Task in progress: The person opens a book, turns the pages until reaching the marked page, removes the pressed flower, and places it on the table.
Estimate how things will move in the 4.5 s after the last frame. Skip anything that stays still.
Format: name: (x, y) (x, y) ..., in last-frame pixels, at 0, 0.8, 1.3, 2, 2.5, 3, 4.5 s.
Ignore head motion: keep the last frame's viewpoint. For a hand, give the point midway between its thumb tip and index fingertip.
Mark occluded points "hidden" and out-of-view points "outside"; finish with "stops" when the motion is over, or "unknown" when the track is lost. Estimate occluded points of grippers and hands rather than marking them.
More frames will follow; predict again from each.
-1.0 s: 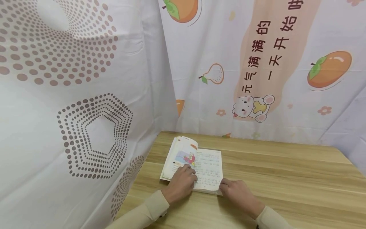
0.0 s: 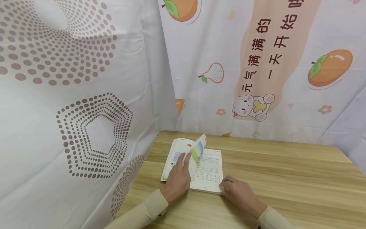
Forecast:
left hand: (187, 164) (189, 179) (194, 185) (193, 177) (189, 171) (189, 178) (192, 169)
right hand: (220, 191) (219, 193) (219, 192) (219, 178) (222, 193) (221, 192) (220, 186)

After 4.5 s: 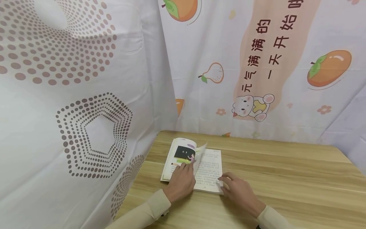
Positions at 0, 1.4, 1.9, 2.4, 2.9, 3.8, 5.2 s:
left hand: (192, 169) (196, 188) (195, 179) (190, 167) (191, 180) (198, 189) (189, 173)
right hand: (219, 186) (221, 190) (220, 180) (221, 193) (220, 192) (220, 190) (221, 193)

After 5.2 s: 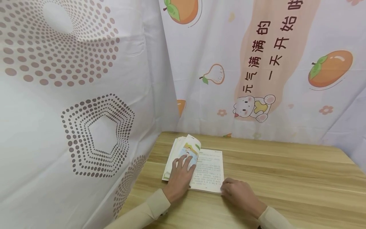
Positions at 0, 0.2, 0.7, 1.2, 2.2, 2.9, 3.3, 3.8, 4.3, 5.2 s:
left hand: (190, 173) (191, 177) (197, 189) (196, 182) (191, 173) (195, 180) (197, 187) (194, 174) (191, 167) (190, 178)
right hand: (222, 194) (221, 193) (222, 191) (220, 182) (222, 192) (223, 191) (221, 189) (220, 183) (220, 191) (221, 191)

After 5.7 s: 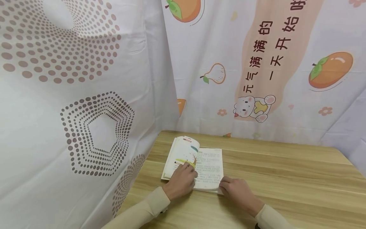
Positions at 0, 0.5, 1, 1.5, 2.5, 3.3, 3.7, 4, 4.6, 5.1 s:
left hand: (194, 181) (196, 183) (191, 164) (191, 169) (196, 186) (191, 165) (191, 171) (189, 175) (194, 182) (196, 189)

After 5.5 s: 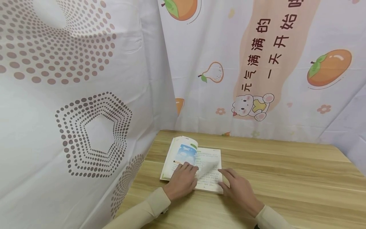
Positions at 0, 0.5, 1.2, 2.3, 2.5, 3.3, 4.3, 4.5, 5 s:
left hand: (195, 175) (189, 165) (188, 173) (195, 184) (193, 176) (189, 174) (199, 183) (198, 179) (190, 164)
right hand: (218, 180) (218, 192) (218, 191) (217, 183) (218, 180) (220, 193) (219, 190) (218, 184) (219, 188)

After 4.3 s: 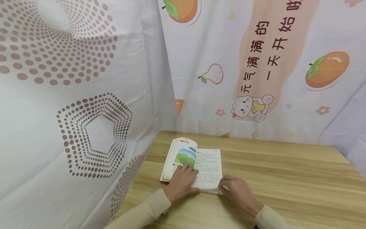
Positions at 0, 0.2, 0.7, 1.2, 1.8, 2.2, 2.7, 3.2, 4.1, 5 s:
left hand: (198, 184) (198, 180) (190, 164) (190, 173) (189, 180) (195, 187) (195, 186) (190, 165) (188, 177) (194, 186)

